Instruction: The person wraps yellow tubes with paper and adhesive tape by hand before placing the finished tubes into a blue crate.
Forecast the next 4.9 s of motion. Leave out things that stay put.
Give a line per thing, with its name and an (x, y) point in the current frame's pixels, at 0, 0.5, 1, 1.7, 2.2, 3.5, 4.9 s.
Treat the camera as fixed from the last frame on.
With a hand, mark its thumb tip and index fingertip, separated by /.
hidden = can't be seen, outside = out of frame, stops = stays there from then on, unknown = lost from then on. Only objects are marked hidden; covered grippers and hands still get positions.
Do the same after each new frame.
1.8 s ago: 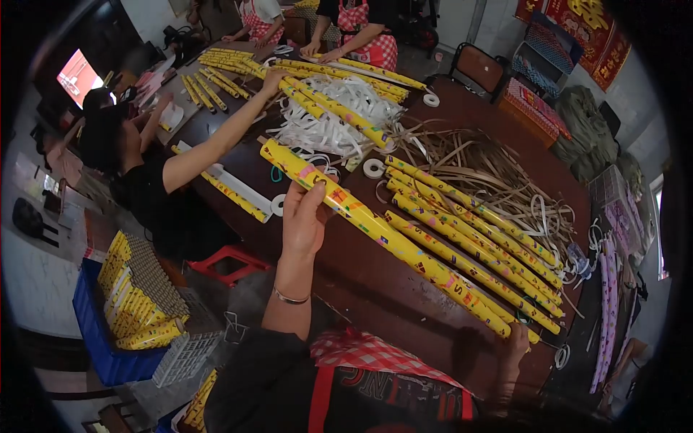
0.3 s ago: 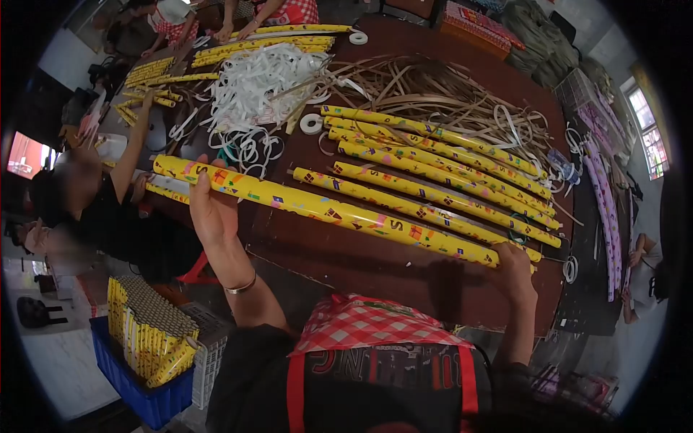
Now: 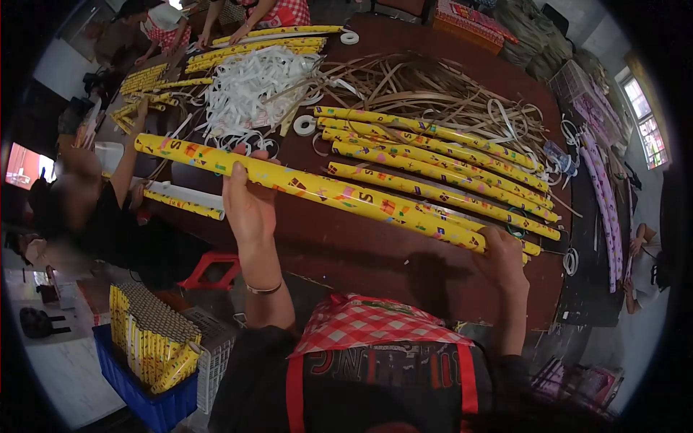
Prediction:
yellow patterned tube: (330, 193) (342, 176) (371, 182) (381, 196) (364, 207) (414, 239) (439, 246)
left hand: (230, 166)/(240, 146) (343, 173)/(353, 158) (416, 202)/(408, 175) (330, 173)/(327, 162) (243, 169)/(245, 166) (284, 197)/(277, 199) (356, 233)/(363, 212)
right hand: (476, 251)/(482, 233) (462, 237)/(471, 221) (455, 232)/(465, 224) (463, 243)/(475, 234) (484, 258)/(492, 241) (447, 253)/(445, 236) (502, 275)/(522, 259)

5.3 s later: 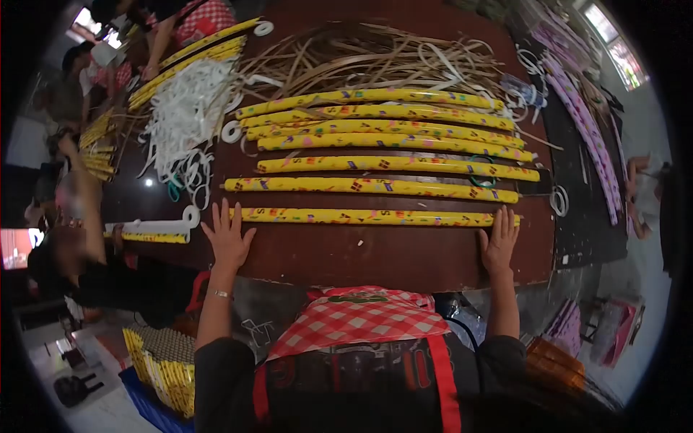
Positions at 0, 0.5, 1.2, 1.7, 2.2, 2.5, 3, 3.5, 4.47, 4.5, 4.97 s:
yellow patterned tube: (374, 216) (357, 216) (357, 219) (355, 221) (353, 227) (350, 225) (346, 233) (348, 234) (344, 246) stops
left hand: (250, 230)/(237, 204) (286, 239)/(269, 211) (268, 229)/(263, 218) (272, 232)/(269, 219) (278, 239)/(268, 223) (274, 249)/(268, 217) (270, 256)/(263, 233) (265, 247)/(265, 239) (302, 264)/(288, 252) (301, 266)/(287, 254) (264, 282)/(234, 265)
right hand: (483, 230)/(499, 209) (484, 228)/(497, 208) (485, 228)/(498, 208) (474, 232)/(487, 207) (417, 236)/(412, 215) (425, 227)/(416, 203) (419, 233)/(410, 210) (418, 233)/(409, 211) (406, 254)/(410, 238) (405, 256)/(409, 240) (392, 262)/(396, 244)

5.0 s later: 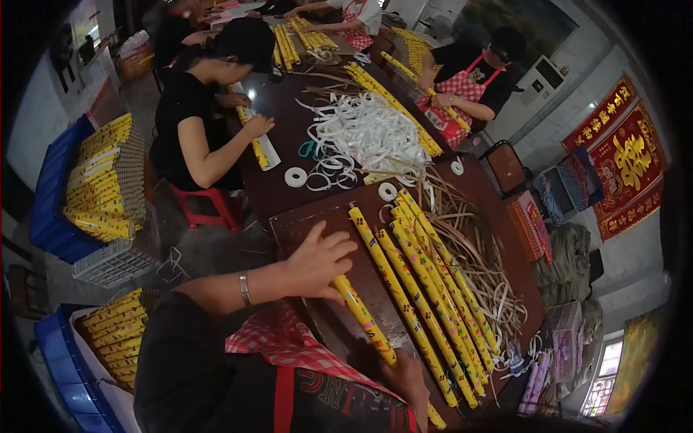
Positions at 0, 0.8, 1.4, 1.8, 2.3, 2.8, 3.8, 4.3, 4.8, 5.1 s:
yellow patterned tube: (370, 325) (372, 303) (365, 294) (364, 291) (360, 282) (356, 268) (363, 277) (368, 313) (362, 329) (352, 318)
left hand: (339, 291)/(342, 261) (294, 180)/(284, 172) (295, 178)/(286, 167) (294, 179)/(284, 171) (295, 179)/(285, 169) (295, 179)/(285, 168) (310, 202)/(306, 194) (362, 266)/(366, 272) (354, 263)/(349, 267) (333, 234)/(330, 245)
right hand: (383, 364)/(394, 357) (369, 300)/(380, 299) (355, 280)/(365, 280) (350, 282)/(360, 282) (342, 276)/(351, 277) (338, 268)/(349, 270) (364, 306)/(376, 301) (369, 350)/(381, 346) (361, 369)/(372, 359) (357, 368)/(370, 355)

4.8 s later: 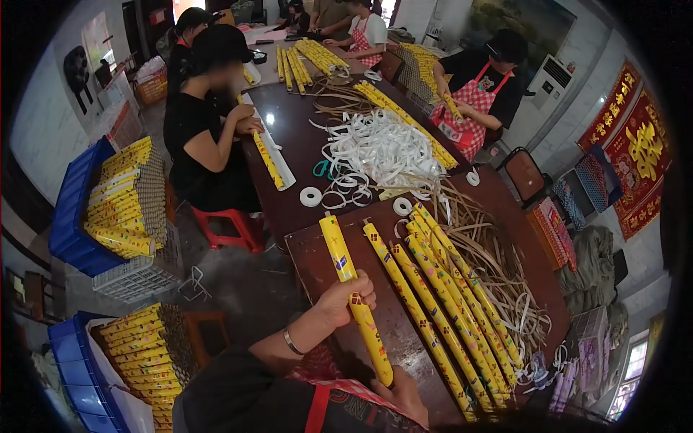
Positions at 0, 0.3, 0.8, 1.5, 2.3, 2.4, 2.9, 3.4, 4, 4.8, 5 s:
yellow patterned tube: (374, 344) (356, 330) (328, 227) (318, 204) (309, 184) (311, 180) (315, 167) (317, 167) (320, 172) (329, 158) (332, 154)
left hand: (363, 278)/(359, 281) (340, 247)/(338, 260) (331, 191)/(359, 204) (335, 185)/(345, 185) (314, 164)/(319, 169) (312, 160)/(316, 163) (308, 154)/(314, 154) (311, 156)/(313, 160) (310, 161)/(315, 162) (323, 184)/(321, 185) (326, 200)/(327, 200)
right hand: (373, 385)/(385, 376) (368, 384)/(383, 372) (342, 340)/(358, 335) (339, 317)/(353, 312) (334, 260)/(349, 253) (335, 245)/(349, 239) (333, 221)/(344, 217) (333, 219)/(345, 215) (333, 221)/(347, 217) (343, 205)/(351, 198) (348, 193)/(354, 185)

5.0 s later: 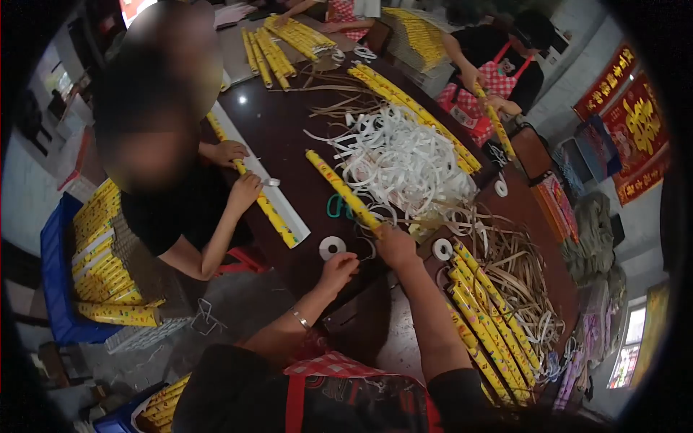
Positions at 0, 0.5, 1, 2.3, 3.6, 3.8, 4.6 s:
yellow patterned tube: (366, 216) (400, 225) (400, 225) hidden hidden hidden hidden
yellow patterned tube: (468, 349) (468, 349) (467, 362) (449, 378) (437, 371) stops
yellow patterned tube: (484, 352) (484, 352) (484, 352) (484, 352) (477, 364) (477, 370) (469, 365)
left hand: (357, 260)/(356, 256) (369, 299)/(368, 290) (427, 335)/(438, 325) (454, 392)/(469, 385) (479, 372)/(491, 363) (475, 372)/(486, 366) (443, 336)/(453, 328)
right hand: (379, 241)/(384, 229) (435, 318)/(443, 306) (453, 388)/(465, 381) (468, 406)/(483, 400) (493, 390)/(504, 381) (494, 397)/(502, 391) (501, 408)/(511, 406)

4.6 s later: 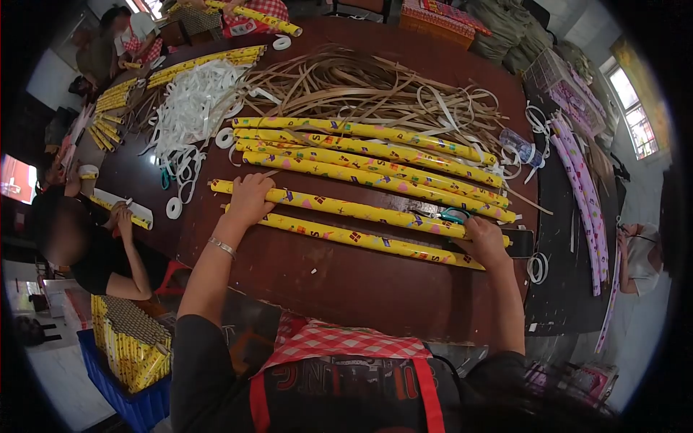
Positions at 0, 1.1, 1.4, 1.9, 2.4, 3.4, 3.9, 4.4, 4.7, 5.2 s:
yellow patterned tube: (363, 212) (343, 209) (318, 206) (312, 214) (300, 211) (330, 198) (325, 224) stops
yellow patterned tube: (368, 131) (368, 131) (368, 131) (368, 131) (368, 131) (368, 131) (368, 131) (368, 131) (368, 131) (368, 111)
bunch of brown paper strips: hidden hidden hidden hidden hidden hidden (278, 135) (303, 110) (296, 26) (297, 26)
left hand: (270, 203)/(270, 188) (261, 211)/(256, 194) (274, 216)/(268, 199) (249, 212)/(243, 201) (187, 204)/(179, 197) (203, 187)/(192, 174) (275, 151)/(277, 126) (292, 112)/(286, 108) (294, 18)/(291, 23) (282, 20)/(283, 23)
right hand: (458, 241)/(470, 230) (445, 237)/(460, 225) (419, 232)/(436, 229) (412, 236)/(429, 235) (403, 233)/(420, 233) (452, 209)/(462, 215) (381, 183)/(389, 159) (364, 186)/(383, 153) (363, 185)/(382, 154) (412, 123)/(412, 108)

